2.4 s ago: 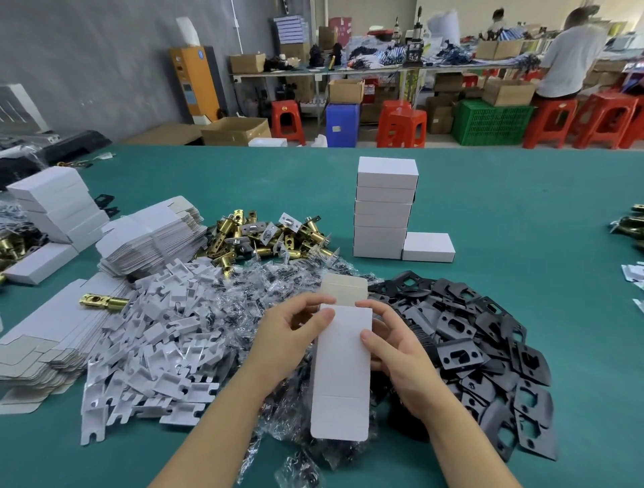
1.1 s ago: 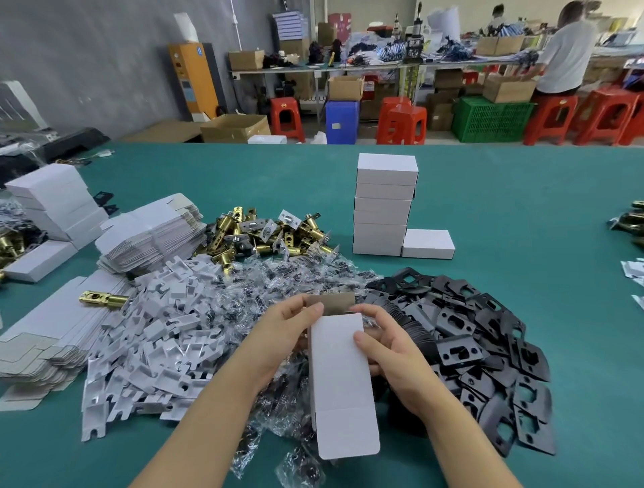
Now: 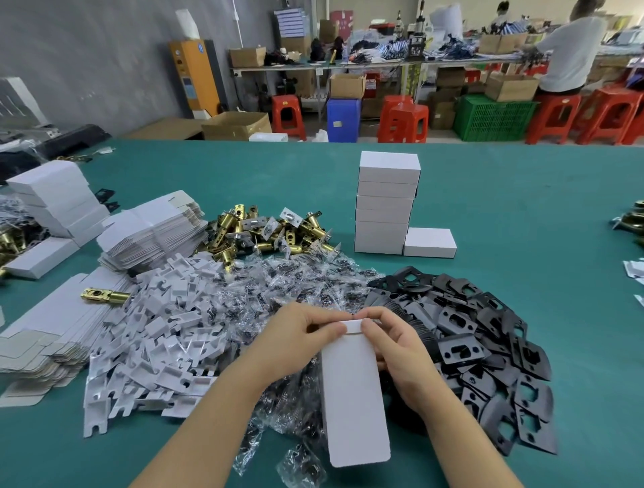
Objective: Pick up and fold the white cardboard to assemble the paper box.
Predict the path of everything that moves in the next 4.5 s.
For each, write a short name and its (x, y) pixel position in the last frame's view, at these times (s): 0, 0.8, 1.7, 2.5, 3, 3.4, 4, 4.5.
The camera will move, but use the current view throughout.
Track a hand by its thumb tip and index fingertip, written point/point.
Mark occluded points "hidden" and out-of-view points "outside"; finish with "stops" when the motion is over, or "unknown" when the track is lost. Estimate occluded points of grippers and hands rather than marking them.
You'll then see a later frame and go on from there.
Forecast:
white paper box: (352, 377) (352, 372) (353, 374) (360, 372) (360, 369) (367, 338) (356, 308) (361, 305)
left hand: (345, 324)/(359, 314) (333, 299)/(344, 300) (339, 310)/(348, 313) (337, 310)/(347, 303) (331, 309)/(346, 305) (335, 330)/(345, 295) (340, 331)/(340, 319) (303, 263)/(303, 282)
right hand: (361, 320)/(353, 319) (346, 338)/(335, 320) (342, 339)/(342, 310) (353, 331)/(357, 309) (359, 325)/(350, 315) (379, 301)/(352, 304) (354, 324)/(348, 300) (360, 322)/(359, 302)

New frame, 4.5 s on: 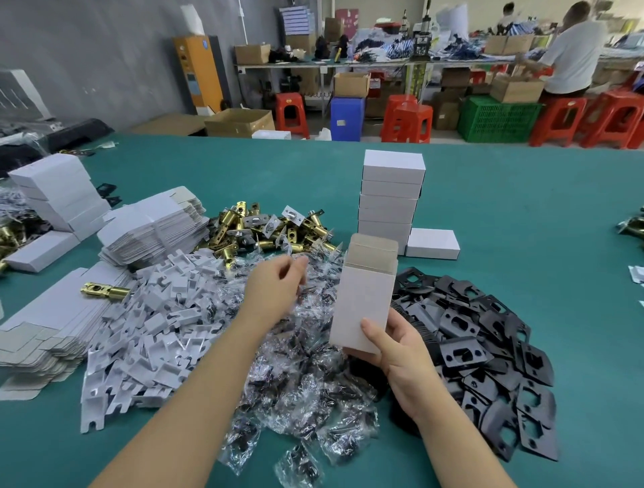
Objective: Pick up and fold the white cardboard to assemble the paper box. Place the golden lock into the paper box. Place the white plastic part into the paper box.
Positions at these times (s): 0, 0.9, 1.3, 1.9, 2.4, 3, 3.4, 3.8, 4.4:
white paper box: (362, 305) (355, 309) (352, 310) (350, 311) (338, 322) stops
golden lock: hidden hidden (294, 235) (286, 293) (322, 246) (334, 283) hidden hidden hidden
left hand: (305, 261)/(304, 281) (290, 248)/(294, 252) (309, 247)/(299, 238) (282, 281)/(281, 285) (309, 232)/(303, 227) (341, 286)/(343, 282) (333, 278)/(336, 284) (293, 255)/(291, 275) (223, 351)/(230, 325)
right hand: (361, 322)/(361, 302) (355, 328)/(355, 312) (354, 328)/(353, 312) (351, 336)/(353, 313) (345, 344)/(341, 317) (339, 338)/(338, 314) (343, 336)/(341, 313) (339, 343)/(342, 316) (339, 341)/(345, 316)

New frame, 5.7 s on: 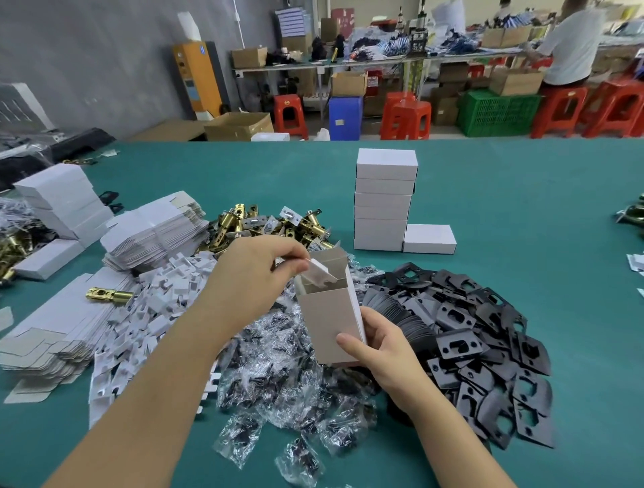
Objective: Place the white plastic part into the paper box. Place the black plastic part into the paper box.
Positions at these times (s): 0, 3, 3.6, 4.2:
black plastic plate: hidden (345, 270) (311, 272) (329, 283)
left hand: (304, 261)/(310, 261) (326, 271)/(340, 253) (295, 258)/(309, 250) (321, 273)/(334, 276)

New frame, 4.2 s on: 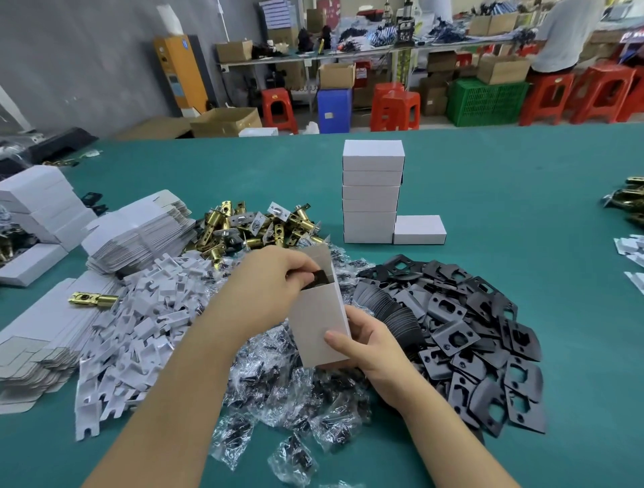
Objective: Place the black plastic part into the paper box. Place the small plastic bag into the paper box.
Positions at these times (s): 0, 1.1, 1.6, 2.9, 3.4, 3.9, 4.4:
white paper box: (319, 320) (328, 309) (348, 299) (327, 315) (333, 316) (323, 322) (323, 321)
small clear plastic bag of screws: hidden hidden hidden (302, 254) (341, 284) hidden hidden
left hand: (307, 269)/(322, 271) (313, 314)/(316, 279) (287, 311)/(293, 293) (279, 252)/(283, 247) (330, 274)/(334, 274) (313, 284)/(320, 288) (299, 263)/(311, 259)
right hand: (324, 332)/(319, 308) (332, 320)/(329, 301) (349, 309)/(352, 290) (331, 325)/(333, 302) (331, 324)/(334, 301) (324, 331)/(326, 299) (327, 327)/(329, 303)

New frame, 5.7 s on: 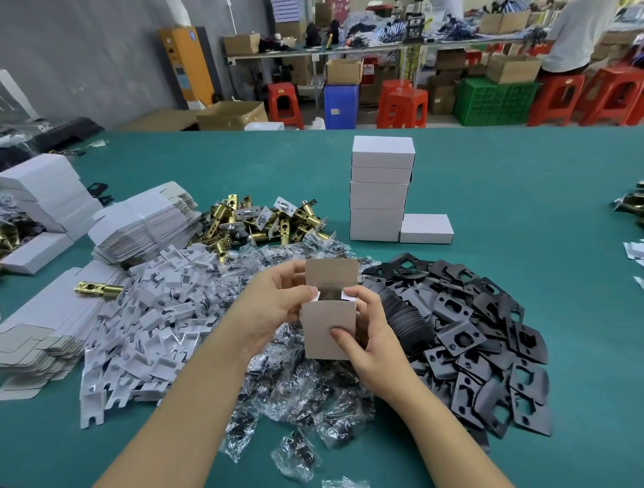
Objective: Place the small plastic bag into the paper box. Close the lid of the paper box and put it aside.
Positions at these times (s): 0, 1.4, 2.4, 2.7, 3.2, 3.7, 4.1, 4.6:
left hand: (318, 291)/(327, 271) (331, 292)/(332, 297) (333, 306)/(343, 285) (329, 294)/(339, 278) (329, 297)/(341, 281) (327, 318)/(336, 289) (333, 320)/(352, 291) (330, 313)/(342, 275)
right hand: (333, 331)/(342, 291) (349, 311)/(349, 285) (337, 315)/(356, 277) (329, 329)/(334, 299) stops

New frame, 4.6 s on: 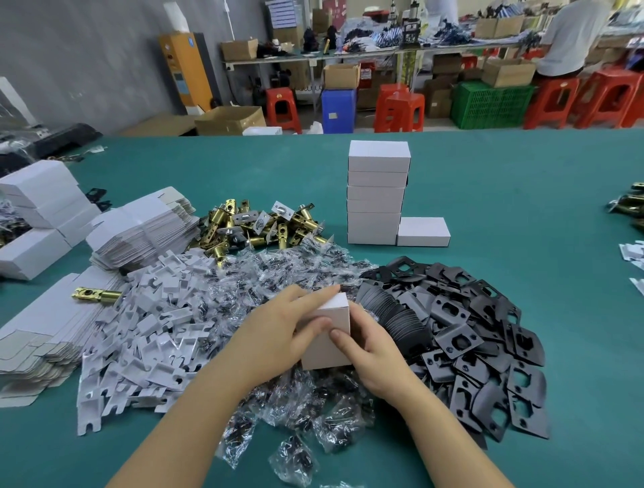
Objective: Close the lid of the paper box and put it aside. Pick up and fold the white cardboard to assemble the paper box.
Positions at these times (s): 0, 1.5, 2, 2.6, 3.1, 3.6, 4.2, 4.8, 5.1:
white paper box: (327, 333) (456, 222) (430, 221) (425, 220) stops
flat white cardboard box blank: (40, 318) (40, 318) (40, 318) (40, 318) (40, 318) (40, 318) (56, 304) (119, 246) (249, 296)
left hand: (327, 317)/(339, 279) (325, 272)/(320, 260) (325, 275)/(321, 268) (325, 276)/(320, 270) (324, 270)/(323, 268) (270, 258)/(282, 264) (76, 317)/(27, 307) (107, 262)/(109, 266) (247, 309)/(237, 265)
right hand: (329, 330)/(327, 301) (425, 229)/(466, 215) (404, 230)/(438, 211) (414, 237)/(430, 216) (331, 276)/(333, 266) (319, 330)/(321, 311) (316, 330)/(320, 307) (313, 322)/(317, 304) (318, 272)/(303, 277)

